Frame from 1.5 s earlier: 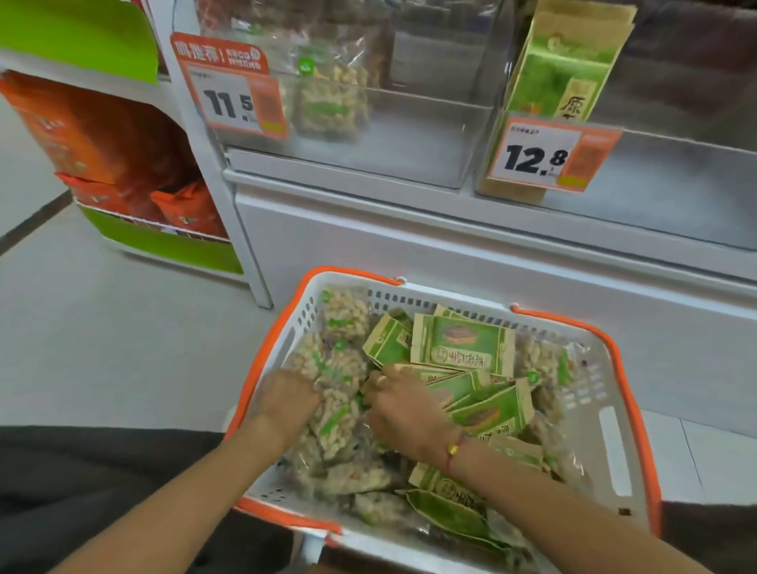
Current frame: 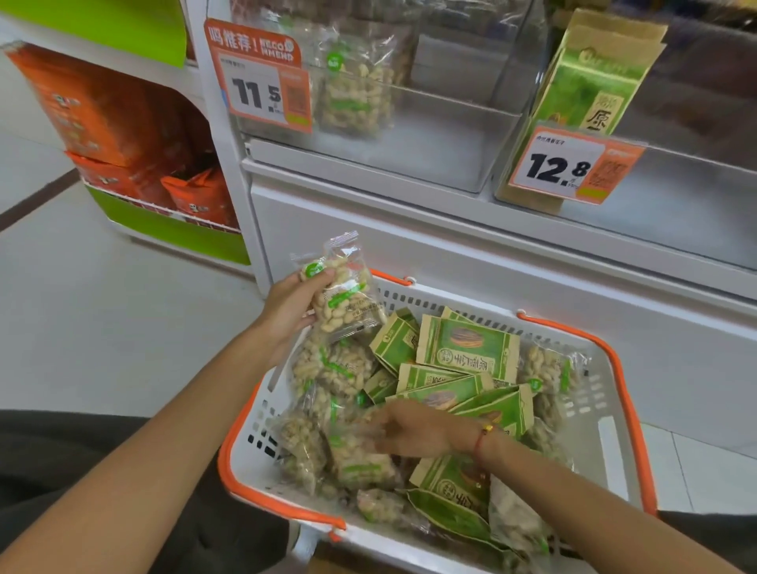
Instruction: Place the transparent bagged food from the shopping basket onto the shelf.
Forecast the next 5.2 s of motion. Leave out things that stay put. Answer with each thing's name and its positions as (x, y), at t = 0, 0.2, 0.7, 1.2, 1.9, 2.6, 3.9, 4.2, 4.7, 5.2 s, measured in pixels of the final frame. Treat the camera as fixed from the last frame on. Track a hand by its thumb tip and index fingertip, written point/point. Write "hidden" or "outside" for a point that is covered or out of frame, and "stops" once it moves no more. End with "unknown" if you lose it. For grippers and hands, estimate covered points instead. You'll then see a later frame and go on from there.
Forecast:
clear bag of nuts with green label: (344, 296) (333, 292) (383, 280) hidden hidden hidden hidden hidden hidden hidden
clear bag of nuts with green label: (358, 453) (394, 411) (401, 304) (390, 66) (351, 87) (347, 93) (353, 106) (350, 94) (353, 107) (353, 101)
left hand: (336, 272)/(336, 281) (330, 270)/(329, 277) (414, 287)/(398, 266) (392, 67)/(383, 26) (338, 68)/(325, 25) (321, 45)/(339, 28) (346, 46)/(348, 31) (329, 44)/(328, 45) (337, 70)/(355, 26) (348, 49)/(361, 31)
right hand: (365, 442)/(364, 440) (405, 389)/(397, 402) (422, 281)/(413, 277) (382, 103)/(395, 46) (355, 73)/(368, 66) (360, 68)/(361, 31) (378, 46)/(375, 46) (380, 46)/(376, 46) (363, 74)/(368, 53) (385, 78)/(391, 73)

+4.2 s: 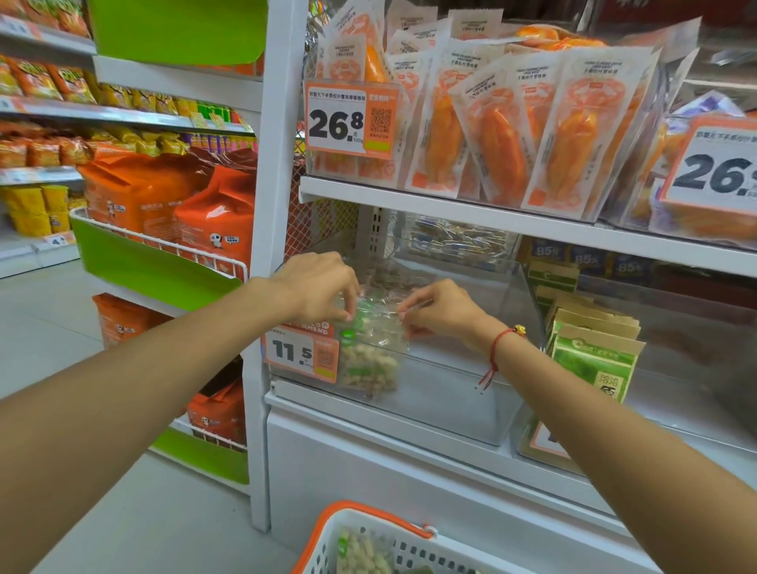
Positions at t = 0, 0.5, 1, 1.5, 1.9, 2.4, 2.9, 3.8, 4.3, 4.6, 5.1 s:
left hand: (358, 317)/(357, 316) (362, 333)/(379, 300) (373, 323)/(384, 310) (383, 325)/(396, 320) outside/(421, 563) outside outside outside outside outside outside
right hand: (399, 316)/(396, 317) (384, 338)/(388, 320) (404, 343)/(409, 341) (432, 346)/(421, 339) outside outside outside outside outside outside outside

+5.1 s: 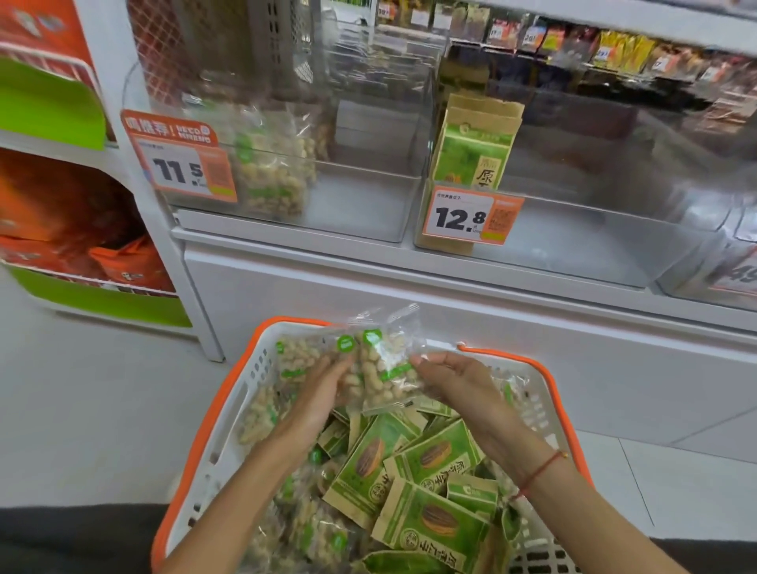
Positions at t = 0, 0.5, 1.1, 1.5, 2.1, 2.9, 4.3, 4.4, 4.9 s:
clear bag of nuts with green label: (388, 362) (360, 345) (304, 60) (351, 95) (352, 132) (346, 129) (351, 133) stops
left hand: (354, 350)/(365, 355) (372, 357)/(356, 321) (255, 11)/(263, 5) (247, 83)/(253, 68) (257, 94)/(255, 101) (242, 117)/(234, 115) (254, 122)/(248, 93) (266, 132)/(264, 108) (329, 409)/(330, 392)
right hand: (408, 359)/(410, 368) (377, 357)/(383, 320) (305, 110)/(326, 76) (353, 103)/(375, 95) (373, 120)/(389, 99) (365, 130)/(358, 89) (304, 116)/(297, 105) (302, 148)/(292, 141) (394, 412)/(376, 395)

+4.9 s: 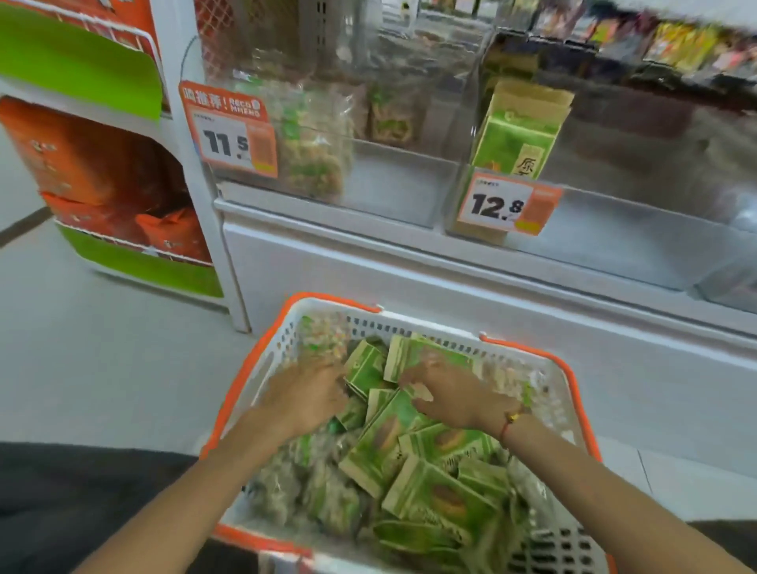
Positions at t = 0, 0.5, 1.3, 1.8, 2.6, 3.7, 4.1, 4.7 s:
clear bag of nuts with green label: (515, 382) (515, 382) (504, 390) (383, 362) (419, 357) (385, 307) (381, 267) (381, 39)
clear bag of nuts with green label: (323, 336) (323, 336) (323, 336) (323, 336) (342, 339) (336, 314) hidden hidden
green and tan seed pouch: (382, 439) (397, 444) (381, 439) (372, 445) stops
left hand: (351, 383)/(353, 369) (385, 462)/(370, 429) (372, 403)/(364, 388) (376, 348)/(376, 345) (339, 340)/(308, 325) (360, 268)/(365, 286) (376, 270)/(370, 248) (327, 32)/(335, 20)
right hand: (413, 393)/(397, 376) (415, 436)/(411, 412) (511, 371)/(511, 367) (396, 333)/(397, 341) (417, 352)/(440, 353) (391, 302)/(394, 294) (382, 279)/(417, 223) (368, 93)/(394, 12)

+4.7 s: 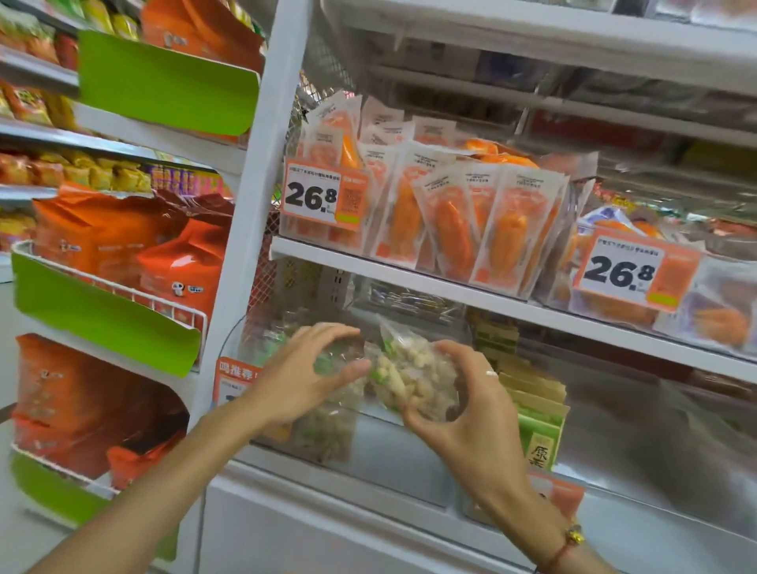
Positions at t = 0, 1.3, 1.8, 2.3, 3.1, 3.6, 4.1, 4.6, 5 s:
clear bag of nuts with green label: (415, 374) (390, 377) (388, 381) (387, 381) (394, 381) stops
left hand: (369, 360)/(367, 327) (319, 383)/(321, 366) (318, 383)/(321, 365) (317, 384)/(321, 368) (397, 441)/(385, 433) outside outside outside outside
right hand: (399, 408)/(423, 348) (394, 372)/(399, 344) (387, 371)/(394, 341) (396, 359)/(391, 348) (414, 510)/(401, 485) outside outside outside outside

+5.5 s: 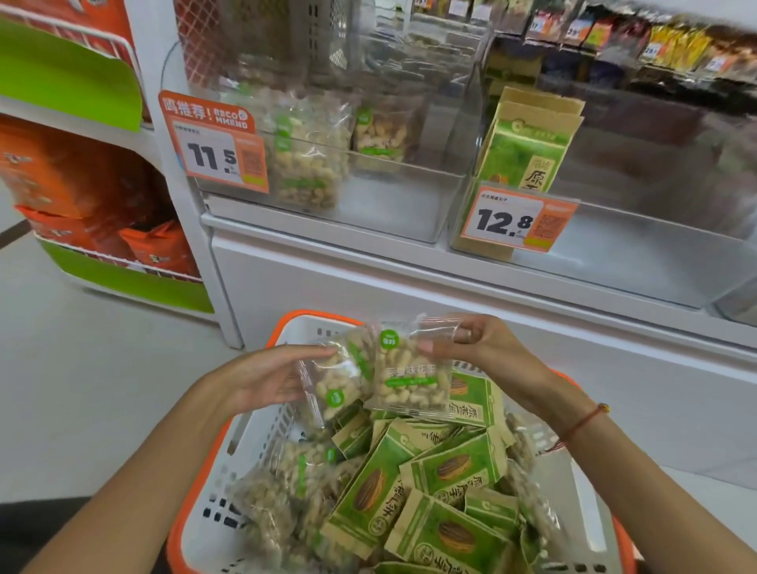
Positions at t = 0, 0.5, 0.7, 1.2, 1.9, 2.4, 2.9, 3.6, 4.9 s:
clear bag of nuts with green label: (338, 376) (350, 374) (359, 327) (364, 292) hidden hidden hidden hidden hidden
clear bag of nuts with green label: (410, 370) (412, 373) (415, 341) (405, 326) (382, 26) (377, 128) (369, 142) (369, 151) (376, 156)
left hand: (343, 357)/(349, 355) (353, 325)/(380, 353) (367, 329)/(373, 339) (404, 329)/(396, 296) (355, 48)/outside (368, 130)/(346, 85) (365, 127)/(356, 67) (361, 121)/(356, 107) (343, 175)/(346, 161)
right hand: (420, 353)/(413, 327) (412, 342)/(407, 350) (423, 313)/(417, 338) (412, 295)/(424, 295) (358, 103)/(395, 18) (371, 134)/(394, 118) (382, 143)/(370, 79) (392, 145)/(395, 100) (396, 260)/(388, 238)

